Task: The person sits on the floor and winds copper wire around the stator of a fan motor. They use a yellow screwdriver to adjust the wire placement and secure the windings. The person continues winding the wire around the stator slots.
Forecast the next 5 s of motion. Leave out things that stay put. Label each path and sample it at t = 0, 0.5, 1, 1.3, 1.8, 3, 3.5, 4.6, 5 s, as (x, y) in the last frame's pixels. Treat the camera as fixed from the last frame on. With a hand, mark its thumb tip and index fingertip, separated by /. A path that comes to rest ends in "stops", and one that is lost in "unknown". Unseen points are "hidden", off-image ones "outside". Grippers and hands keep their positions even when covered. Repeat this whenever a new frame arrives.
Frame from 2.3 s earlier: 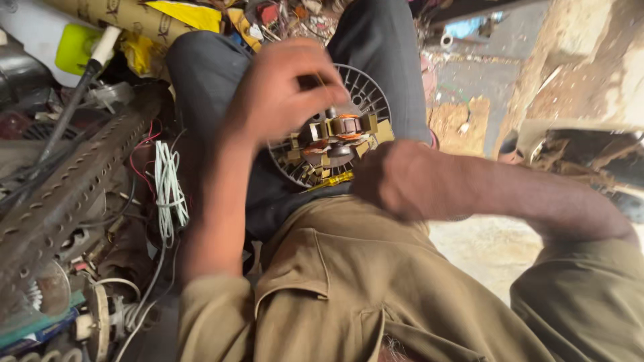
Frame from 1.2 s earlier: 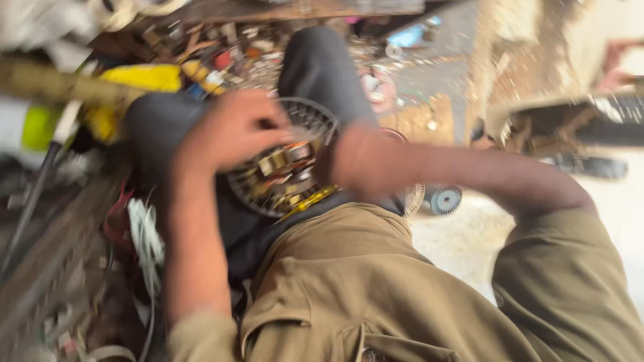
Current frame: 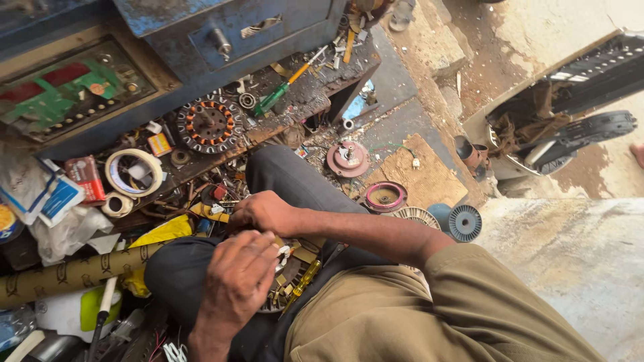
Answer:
thin copper wire: (252, 229) (230, 235) (252, 227) (249, 231) (226, 195) (258, 228) (238, 204) (257, 222) (265, 193)
left hand: (274, 263)/(274, 247) (257, 264)/(245, 259) (255, 221)/(254, 215) (265, 278)/(259, 279) (274, 286)/(266, 281) (280, 278)/(273, 277) (265, 265)/(260, 272) (281, 276)/(280, 274) (270, 206)/(255, 208)
right hand: (240, 234)/(227, 230) (239, 222)/(235, 216) (322, 254)/(315, 256) (247, 217)/(243, 217) (270, 230)/(273, 227) (260, 227)/(256, 223) (285, 243)/(283, 229) (294, 240)/(286, 236) (275, 179)/(283, 178)

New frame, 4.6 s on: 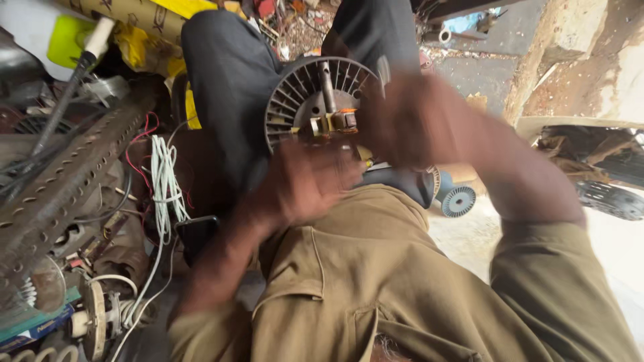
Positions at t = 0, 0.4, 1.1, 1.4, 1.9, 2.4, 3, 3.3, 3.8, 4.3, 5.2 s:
thin copper wire: (354, 93) (374, 65) (353, 52) (344, 47) (342, 67) (341, 86) (364, 66) (375, 57) (354, 74) (333, 91) (354, 99)
left hand: (339, 163)/(343, 162) (366, 83)/(349, 72) (364, 88)/(349, 75) (341, 169)/(341, 158) (349, 139)/(349, 122) (341, 77)/(332, 73) (333, 138)/(334, 133) (374, 82)/(365, 70) (337, 91)/(322, 89) (336, 109)/(325, 108) (346, 153)/(345, 145)
right hand: (375, 138)/(373, 129) (400, 57)/(410, 63) (402, 52)/(416, 56) (355, 126)/(351, 120) (376, 169)/(372, 151) (380, 171)/(368, 166) (381, 167)/(359, 158) (386, 80)/(394, 74) (371, 63)/(363, 48) (355, 66)/(353, 58) (366, 160)/(361, 148)

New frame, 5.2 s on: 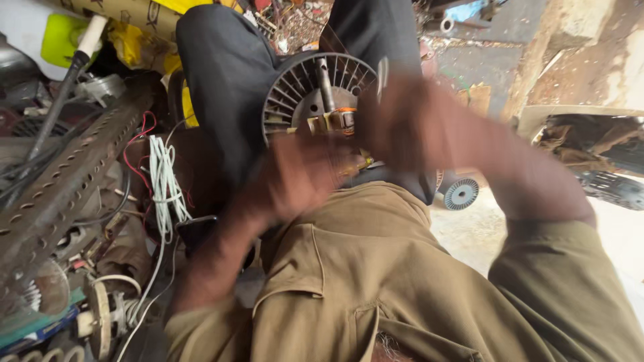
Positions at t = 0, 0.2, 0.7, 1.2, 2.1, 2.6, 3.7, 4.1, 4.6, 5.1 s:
thin copper wire: (354, 96) (348, 95) (334, 94) (345, 30) (353, 97) (356, 96) hidden hidden (383, 122) (400, 118)
left hand: (347, 152)/(345, 143) (347, 99)/(330, 97) (320, 129)/(314, 132) (337, 161)/(334, 155) (367, 84)/(356, 71) (378, 79)/(373, 64) (384, 68)/(376, 62) (399, 52)/(377, 36) (373, 139)/(361, 139) (370, 146)/(358, 151)
right hand: (367, 158)/(362, 146) (361, 59)/(359, 51) (347, 70)/(344, 63) (354, 110)/(351, 98) (387, 163)/(377, 160) (380, 130)/(369, 128) (403, 167)/(389, 159) (406, 51)/(415, 33) (415, 145)/(401, 127) (425, 119)/(427, 99)

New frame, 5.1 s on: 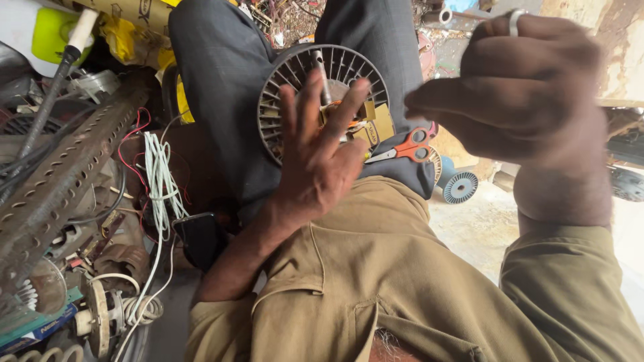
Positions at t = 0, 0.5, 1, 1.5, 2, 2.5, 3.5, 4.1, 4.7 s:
thin copper wire: (387, 118) (344, 67) (340, 11) (358, 68) (353, 75) (348, 82) (352, 91) (349, 92) (340, 82)
left hand: (360, 144)/(348, 150) (334, 115)/(322, 112) (328, 157)/(325, 152) (338, 147)/(335, 142) (329, 89)/(317, 92) (359, 89)/(356, 80) (365, 79)/(348, 60) (356, 69)/(351, 57) (352, 83)/(331, 70)
right hand: (410, 119)/(411, 101) (358, 33)/(352, 21) (349, 86)/(342, 79) (363, 122)/(382, 107) (385, 155)/(370, 150) (383, 154)/(382, 151) (391, 122)/(382, 116) (383, 153)/(377, 144) (381, 159)/(374, 153)

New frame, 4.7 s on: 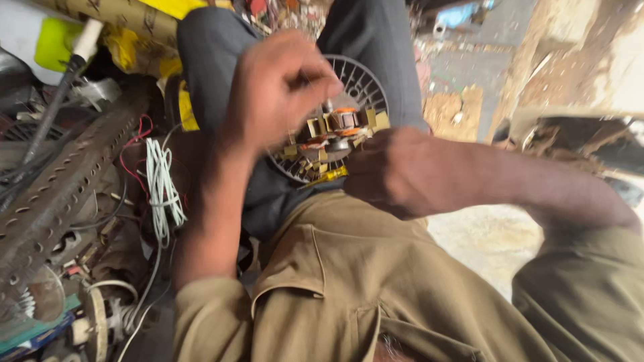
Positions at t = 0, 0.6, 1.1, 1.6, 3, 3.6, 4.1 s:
thin copper wire: (342, 96) (352, 119) (360, 140) (351, 104) (325, 129) (333, 111) (341, 93)
left hand: (354, 97)/(334, 85) (354, 128)/(352, 120) (354, 72)/(351, 66) (368, 91)/(352, 75) (327, 117)/(318, 112) (337, 80)/(324, 83) (335, 122)/(328, 121)
right hand: (380, 169)/(374, 163) (382, 173)/(369, 165) (378, 173)/(364, 166) (383, 147)/(362, 144) (352, 63)/(350, 52) (364, 48)/(362, 35) (350, 60)/(347, 51)

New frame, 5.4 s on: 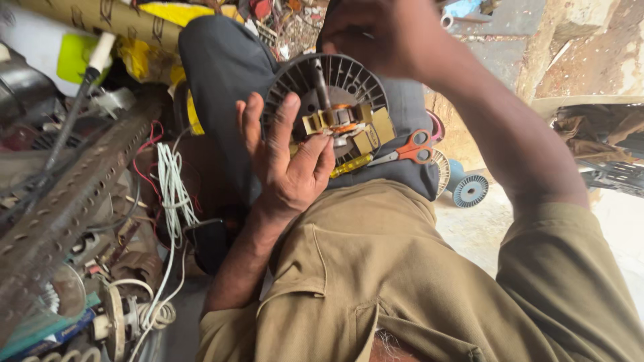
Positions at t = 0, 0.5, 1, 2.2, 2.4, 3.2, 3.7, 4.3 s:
yellow screwdriver: (350, 165) (350, 165) (350, 165) (350, 165) (350, 165) (350, 165) (350, 165) (338, 177)
thin copper wire: (329, 85) (338, 92) (347, 97) (329, 59) (326, 53) (339, 46) (333, 84) (328, 104)
left hand: (319, 144)/(312, 143) (351, 101)/(345, 87) (354, 101)/(343, 85) (355, 123)/(363, 108) (345, 14)/(351, 8) (332, 104)/(330, 98) (312, 149)/(301, 146) (309, 186)/(309, 180)
right hand: (336, 53)/(334, 47) (390, 173)/(370, 164) (379, 132)/(368, 134) (409, 33)/(407, 29) unknown

